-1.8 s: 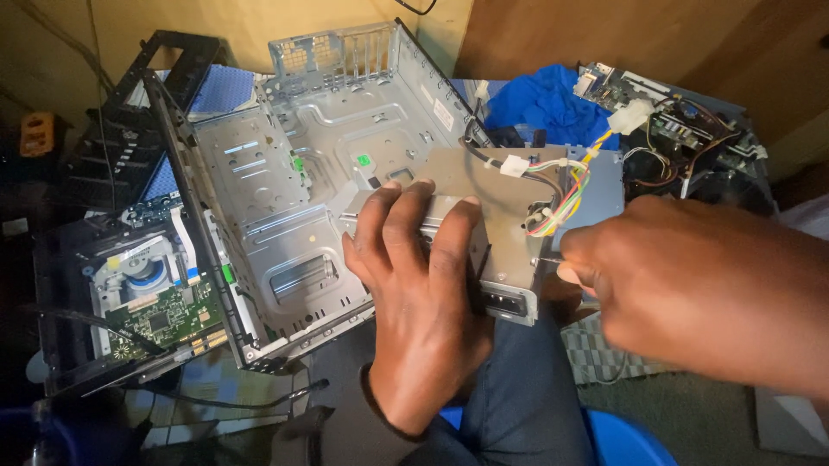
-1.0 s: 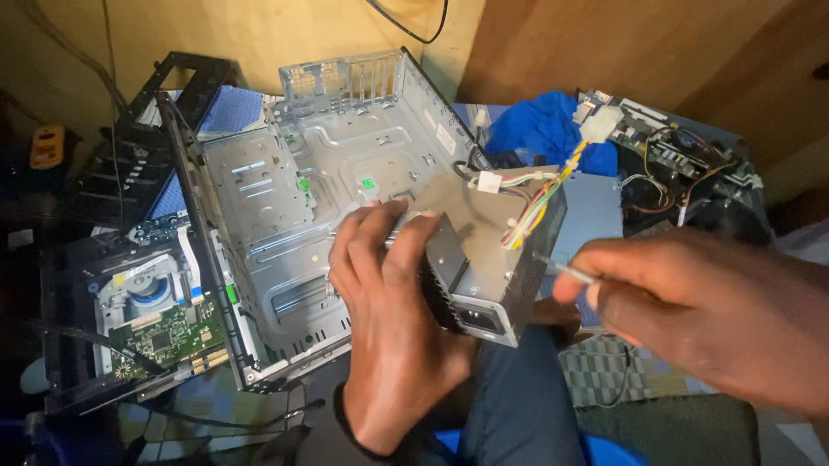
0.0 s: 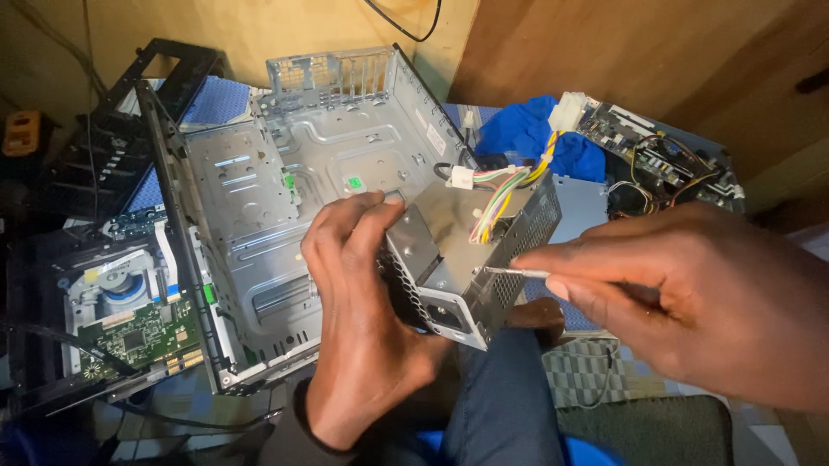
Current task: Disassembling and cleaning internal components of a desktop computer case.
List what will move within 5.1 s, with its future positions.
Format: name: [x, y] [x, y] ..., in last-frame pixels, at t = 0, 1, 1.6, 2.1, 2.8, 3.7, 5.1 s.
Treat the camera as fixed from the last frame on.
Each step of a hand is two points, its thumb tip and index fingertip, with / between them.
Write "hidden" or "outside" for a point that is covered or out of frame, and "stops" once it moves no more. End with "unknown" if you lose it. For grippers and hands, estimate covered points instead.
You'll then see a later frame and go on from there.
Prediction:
grey metal power supply unit with cables: [469, 252] [471, 250] [462, 244] [478, 263] [483, 283] [474, 262] [479, 248]
screwdriver with clear handle: [544, 274] [537, 275] [593, 271] [513, 289] [502, 289] [502, 287] [588, 338]
left hand: [464, 310]/[393, 200] [459, 303]/[410, 199] [459, 308]/[363, 187] [442, 303]/[377, 222] [397, 245]/[380, 234] [451, 323]/[374, 208] [468, 311]/[388, 198]
right hand: [554, 302]/[514, 264] [566, 311]/[522, 270] [585, 298]/[574, 254] [556, 301]/[532, 262] [545, 307]/[521, 268] [554, 311]/[519, 268] [607, 373]/[607, 344]

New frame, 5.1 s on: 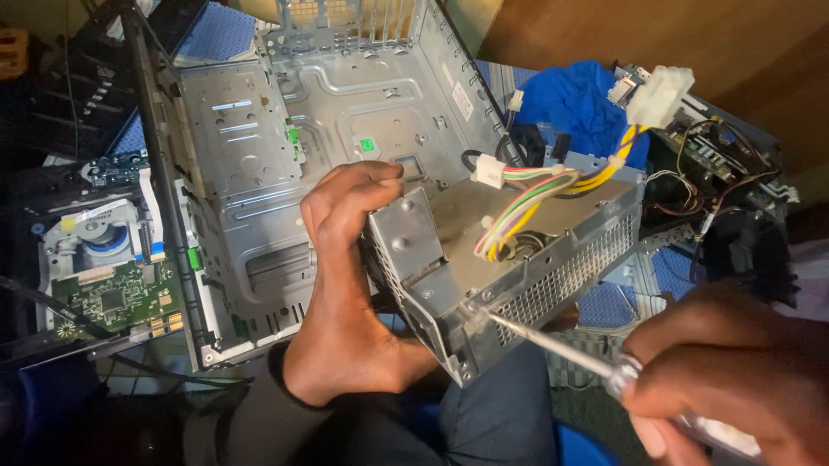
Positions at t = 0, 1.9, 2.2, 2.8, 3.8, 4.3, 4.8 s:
screwdriver with clear handle: [609, 371] [645, 353] [599, 340] [625, 345] [646, 335] [647, 314] [649, 294]
left hand: [473, 327]/[390, 187] [483, 316]/[406, 191] [479, 319]/[405, 192] [474, 320]/[407, 186] [476, 313]/[404, 188] [481, 311]/[406, 188] [484, 314]/[415, 188]
right hand: [625, 413]/[634, 386] [709, 401]/[720, 329] [626, 398]/[635, 310] [626, 384]/[626, 329] [644, 354]/[651, 303] unknown

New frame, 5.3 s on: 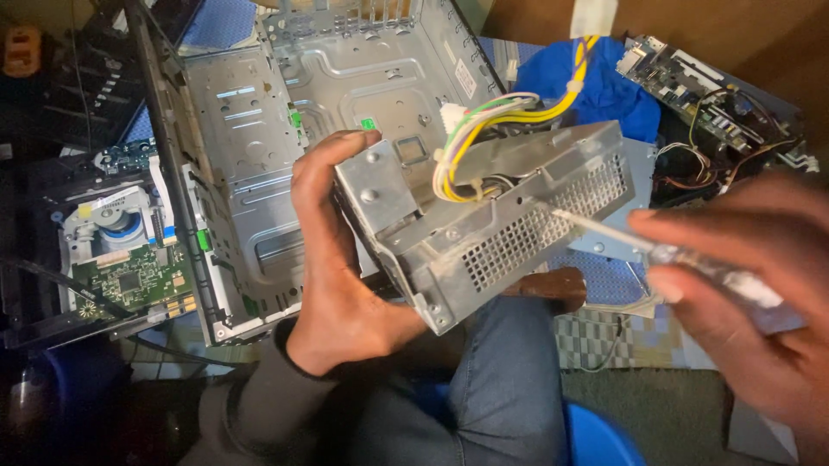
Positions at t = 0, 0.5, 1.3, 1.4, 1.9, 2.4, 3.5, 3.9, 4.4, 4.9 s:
grey metal power supply unit with cables: [479, 217] [469, 216] [473, 229] [475, 229] [483, 214] [493, 209] [451, 196] [476, 326] [378, 215] [343, 144]
screwdriver with clear handle: [661, 252] [741, 176] [621, 151] [621, 157] [648, 171] [709, 186] hidden hidden [672, 213] [567, 196]
purple toothbrush: [570, 121] [570, 121] [570, 121] [570, 121] [570, 121] [570, 121] [570, 121] [570, 121] [556, 151] [549, 167]
left hand: [460, 294]/[356, 153] [447, 295]/[338, 147] [452, 302]/[351, 145] [455, 299]/[352, 143] [437, 288]/[327, 134] [368, 276]/[371, 146] [302, 283]/[258, 110] [458, 461]/[333, 238] [361, 410]/[198, 125] [124, 210]/[213, 109]
right hand: [650, 285]/[646, 221] [687, 203]/[720, 152] [608, 167]/[561, 144] [602, 176]/[564, 142] [589, 239]/[588, 128] [665, 232]/[622, 125] [663, 182]/[587, 188] [668, 191]/[537, 216] [706, 193]/[635, 181] [548, 203]/[556, 192]

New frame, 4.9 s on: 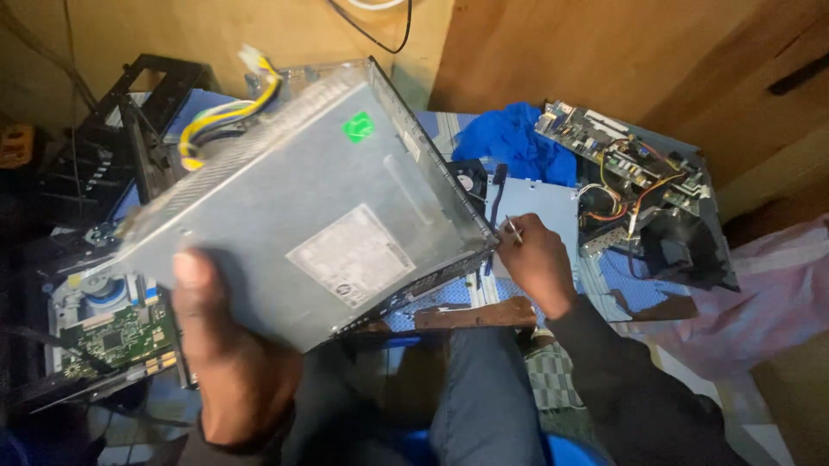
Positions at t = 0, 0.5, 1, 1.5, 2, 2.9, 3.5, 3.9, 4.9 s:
grey metal power supply unit with cables: [317, 207] [311, 218] [303, 212] [329, 274] [356, 256] [333, 251] [311, 270] [307, 258] [323, 252]
screwdriver with clear handle: [516, 232] [530, 276] [558, 360] [609, 400] [599, 397] hidden hidden [500, 426] hidden
purple toothbrush: [495, 210] [558, 167] [471, 273] [492, 278] [473, 286] [456, 263] [438, 339] [425, 329] [421, 224]
left hand: [173, 262]/[220, 190] [189, 244]/[266, 194] [156, 245]/[228, 182] [188, 249]/[280, 193] [211, 249]/[286, 191] [358, 314]/[197, 211] [367, 330]/[256, 233] [372, 298]/[228, 217] [373, 299]/[229, 222]
right hand: [501, 239]/[507, 230] [550, 220]/[563, 191] [531, 317]/[528, 295] [537, 370]/[530, 339] [538, 338]/[540, 318] [505, 328]/[506, 294] [493, 367]/[482, 362] [482, 362]/[468, 343] [412, 269]/[422, 207]

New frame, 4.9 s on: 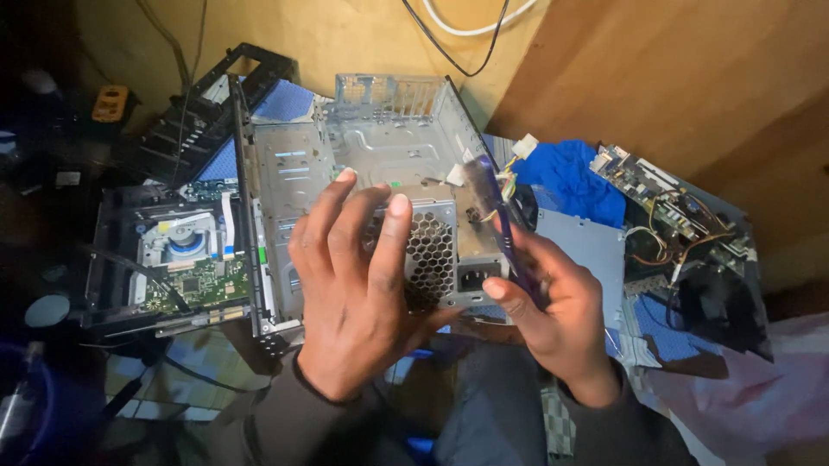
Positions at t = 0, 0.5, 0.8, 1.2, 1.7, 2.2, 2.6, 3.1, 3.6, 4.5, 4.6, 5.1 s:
grey metal power supply unit with cables: [427, 246] [425, 246] [386, 245] [382, 248] [403, 236] [416, 235] [438, 235] [455, 247] [452, 248] [457, 254] [456, 247] [447, 237]
screwdriver with clear handle: hidden hidden hidden hidden hidden hidden hidden hidden hidden [536, 364] [562, 363] [577, 382]
purple toothbrush: [508, 239] [488, 266] [424, 304] [414, 302] [559, 243] [583, 232] [534, 316] [485, 334] [504, 338] [500, 316] [532, 308] [520, 314]
left hand: [465, 296]/[396, 200] [472, 302]/[406, 205] [430, 315]/[363, 171] [400, 308]/[353, 173] [449, 303]/[296, 160] [461, 301]/[294, 168] [466, 305]/[339, 169] [467, 318]/[371, 181] [455, 313]/[377, 182] [466, 320]/[381, 186] [470, 314]/[376, 184] [458, 304]/[357, 184]
right hand: [496, 278]/[513, 224] [466, 299]/[480, 234] [437, 304]/[452, 243] [429, 297]/[444, 244] [489, 273]/[489, 229] [515, 275]/[525, 227] [518, 366]/[538, 325] [488, 387]/[500, 350] [482, 395]/[500, 354] [502, 359]/[482, 361] [516, 349]/[496, 351] [529, 359]/[510, 353]

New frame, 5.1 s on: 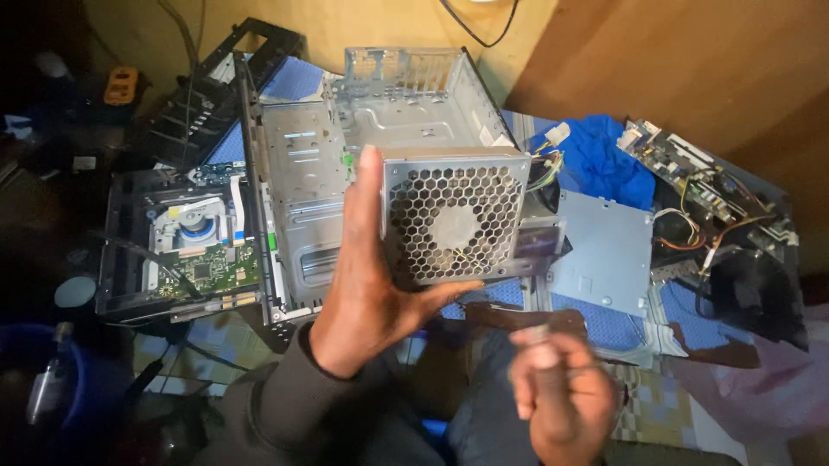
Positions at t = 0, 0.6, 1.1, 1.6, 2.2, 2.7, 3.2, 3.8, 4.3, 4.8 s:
grey metal power supply unit with cables: [460, 217] [404, 184] [406, 178] [453, 219] [466, 232] [455, 221] [454, 227] [442, 231] [415, 237] [414, 237]
screwdriver with clear handle: [598, 370] [620, 397] [591, 391] [565, 385] hidden hidden hidden hidden hidden hidden
purple toothbrush: [538, 298] [578, 336] [446, 304] [518, 289] [493, 297] [434, 322] [456, 327] [479, 338] [459, 347] [466, 342]
left hand: [471, 289]/[359, 159] [426, 266]/[311, 130] [417, 257]/[305, 122] [462, 287]/[333, 154] [472, 298]/[366, 163] [463, 292]/[370, 164] [450, 297]/[407, 194] [434, 318]/[417, 226] [392, 324]/[399, 252] [391, 322]/[423, 247]
right hand: [546, 344]/[526, 337] [583, 369]/[570, 352] [480, 356]/[478, 321] [500, 358]/[506, 319] [490, 345]/[522, 293] [473, 340]/[489, 293] [475, 353]/[494, 312] [471, 368]/[490, 334] [462, 376]/[473, 351] [476, 373]/[489, 357]

